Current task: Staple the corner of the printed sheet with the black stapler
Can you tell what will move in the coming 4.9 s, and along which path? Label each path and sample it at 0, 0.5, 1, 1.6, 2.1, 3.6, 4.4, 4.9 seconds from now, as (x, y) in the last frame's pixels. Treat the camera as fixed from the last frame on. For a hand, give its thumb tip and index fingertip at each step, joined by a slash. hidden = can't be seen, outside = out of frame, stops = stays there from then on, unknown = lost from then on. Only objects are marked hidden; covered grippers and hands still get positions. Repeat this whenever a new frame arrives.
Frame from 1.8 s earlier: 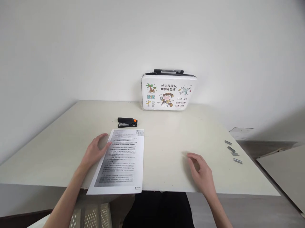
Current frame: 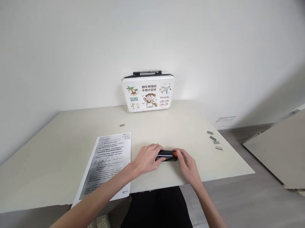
single strip of staples: (122, 125) (122, 125) (122, 125) (122, 126) (134, 137) hidden hidden hidden
left hand: (164, 158)/(164, 153) (157, 159)/(153, 157) (146, 160)/(144, 158) (123, 126)/(122, 123) (133, 137)/(136, 137) (143, 162)/(144, 161) (158, 159)/(156, 158) (124, 134)/(124, 133)
right hand: (179, 152)/(173, 152) (177, 152)/(172, 151) (167, 160)/(170, 150) stops

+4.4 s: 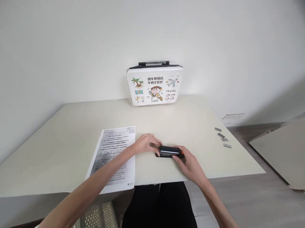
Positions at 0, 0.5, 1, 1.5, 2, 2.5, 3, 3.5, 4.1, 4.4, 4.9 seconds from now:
printed paper sheet: (114, 158) (114, 158) (121, 182) (131, 187) (137, 192) (136, 192) stops
black stapler with orange button: (170, 152) (170, 151) (169, 152) (171, 152) (167, 153) (164, 153) (164, 151) stops
left hand: (163, 153)/(161, 152) (128, 126)/(128, 126) (134, 142)/(132, 141) (144, 147)/(142, 143) (148, 149)/(145, 147) stops
right hand: (176, 155)/(174, 149) (174, 156)/(174, 150) (173, 156)/(174, 150) (173, 157)/(174, 151) (168, 143)/(165, 141) (158, 139)/(156, 138) (157, 140)/(155, 139) (155, 141)/(155, 141) (155, 142)/(155, 142) (156, 143)/(154, 141) (155, 144)/(153, 138)

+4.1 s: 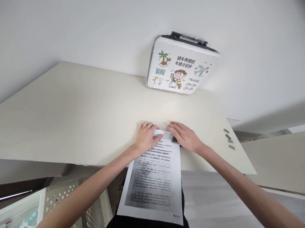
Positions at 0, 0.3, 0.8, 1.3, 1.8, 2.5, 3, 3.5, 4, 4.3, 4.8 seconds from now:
printed paper sheet: (154, 174) (154, 173) (153, 172) (154, 172) (144, 165) (154, 149) (185, 120) (202, 122) (199, 123) stops
black stapler with orange button: (176, 139) (175, 139) (177, 139) (180, 138) (193, 143) (200, 139) (211, 136) (209, 136) (206, 136) (199, 134) (161, 107)
left hand: (162, 135)/(159, 132) (162, 135)/(159, 132) (162, 134)/(159, 132) (161, 133)/(158, 131) (151, 125)/(150, 122) (141, 150)/(148, 135) (181, 121)/(179, 113) (187, 120)/(188, 117) (182, 126)/(185, 122) (173, 117)/(174, 117) (146, 97)/(147, 100)
right hand: (172, 129)/(168, 129) (172, 130)/(166, 127) (170, 131)/(165, 125) (181, 128)/(172, 129) (194, 146)/(194, 143) (202, 142)/(201, 141) (213, 139)/(213, 137) (210, 139)/(211, 136) (207, 138)/(208, 136) (200, 136)/(200, 134) (162, 109)/(162, 109)

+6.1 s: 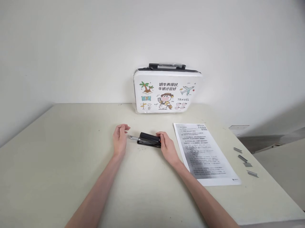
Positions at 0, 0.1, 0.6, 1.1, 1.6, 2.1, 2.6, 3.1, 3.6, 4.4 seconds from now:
black stapler with orange button: (149, 140) (149, 140) (152, 138) (148, 141) (149, 141) (157, 135) (161, 133) (159, 135) (148, 130) (127, 124)
left hand: (123, 126)/(127, 127) (121, 126)/(127, 127) (127, 127)/(132, 127) (132, 131)/(137, 127) (135, 131)/(138, 127) (134, 130)/(136, 127) (150, 141)/(150, 131) (136, 131)/(136, 130) (133, 131)/(133, 132) (127, 131)/(127, 132)
right hand: (162, 135)/(156, 135) (162, 135)/(156, 136) (155, 142)/(155, 139) (156, 145)/(146, 146) (158, 144)/(148, 146) (158, 139)/(161, 134) (161, 136)/(164, 131) (159, 138)/(162, 133) (148, 134)/(150, 129) (128, 126)/(129, 120)

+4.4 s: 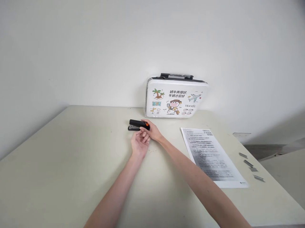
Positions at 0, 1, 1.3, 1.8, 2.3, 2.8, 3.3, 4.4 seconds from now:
printed paper sheet: (211, 155) (211, 155) (211, 155) (211, 155) (209, 150) (179, 167) (151, 176) (152, 177)
single strip of staples: hidden (170, 143) (238, 158) (250, 160) (256, 161) (256, 161) (256, 161) hidden
bunch of spare staple strips: (251, 166) (251, 166) (251, 166) (251, 166) (251, 166) (251, 166) (251, 166) (222, 141)
left hand: (141, 131)/(141, 133) (146, 127)/(154, 128) (149, 127)/(154, 129) (151, 128)/(155, 130) (158, 131)/(159, 132) (167, 149)/(164, 141) (143, 158)/(139, 143) (143, 157)/(138, 143)
right hand: (141, 127)/(141, 122) (170, 145)/(169, 146) (240, 159)/(238, 159) (238, 168)/(233, 160) (217, 172)/(218, 158) (189, 192)/(188, 173) (166, 209)/(164, 186) (217, 139)/(217, 137)

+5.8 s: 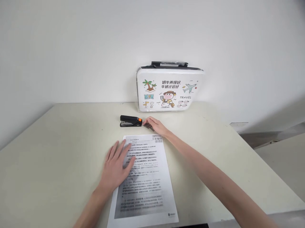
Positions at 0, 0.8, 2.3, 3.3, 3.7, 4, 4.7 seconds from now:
left hand: (133, 158)/(131, 145) (131, 158)/(129, 146) (131, 119)/(132, 115) (117, 135)/(110, 124) (119, 149)/(111, 137) (121, 152)/(112, 138) (118, 150)/(113, 138)
right hand: (148, 118)/(145, 124) (158, 130)/(158, 126) (197, 179)/(188, 171) (196, 180)/(188, 174) (194, 180)/(184, 174) (176, 206)/(169, 179) (174, 202)/(168, 176)

